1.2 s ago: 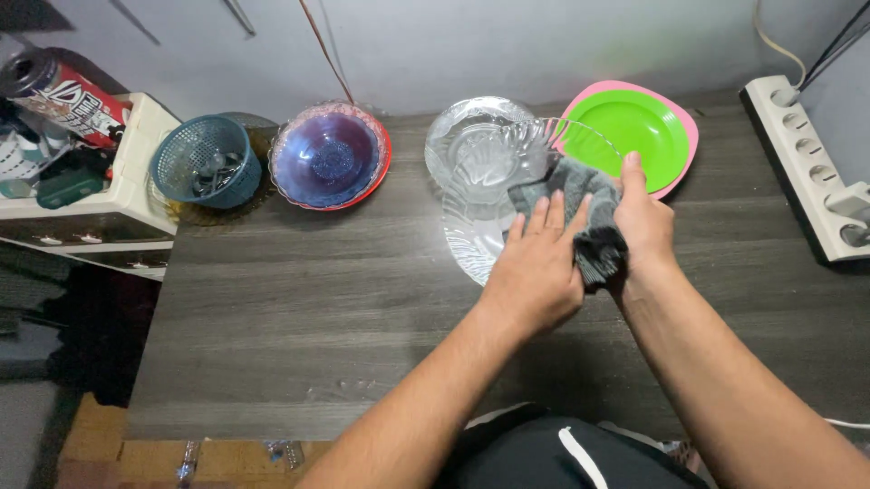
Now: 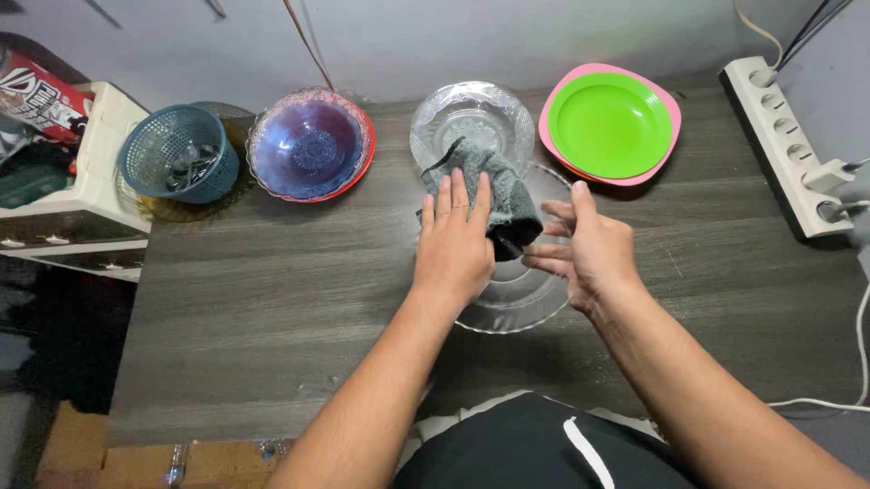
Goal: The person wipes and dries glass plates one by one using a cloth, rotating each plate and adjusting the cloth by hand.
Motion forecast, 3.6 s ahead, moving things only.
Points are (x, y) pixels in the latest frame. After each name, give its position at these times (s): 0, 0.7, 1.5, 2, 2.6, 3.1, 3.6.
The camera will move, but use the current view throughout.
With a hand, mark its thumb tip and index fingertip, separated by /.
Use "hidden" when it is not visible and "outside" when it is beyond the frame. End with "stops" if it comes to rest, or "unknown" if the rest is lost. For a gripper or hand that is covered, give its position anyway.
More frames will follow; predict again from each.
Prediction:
clear fluted glass plate: (500, 246) (496, 240) (494, 237) (535, 226) (526, 223) (508, 235) (524, 224)
grey cloth: (487, 198) (499, 177) (516, 199) (549, 253) (499, 193) (547, 203) (503, 237)
left hand: (480, 237)/(480, 176) (499, 219)/(497, 157) (515, 242)/(518, 183) (543, 291)/(552, 244) (500, 236)/(511, 181) (543, 255)/(567, 183) (500, 285)/(506, 223)
right hand: (583, 185)/(546, 206) (582, 173)/(542, 194) (583, 179)/(548, 196) (619, 171)/(583, 189) (625, 167)/(579, 185) (602, 166)/(556, 184) (572, 174)/(567, 181)

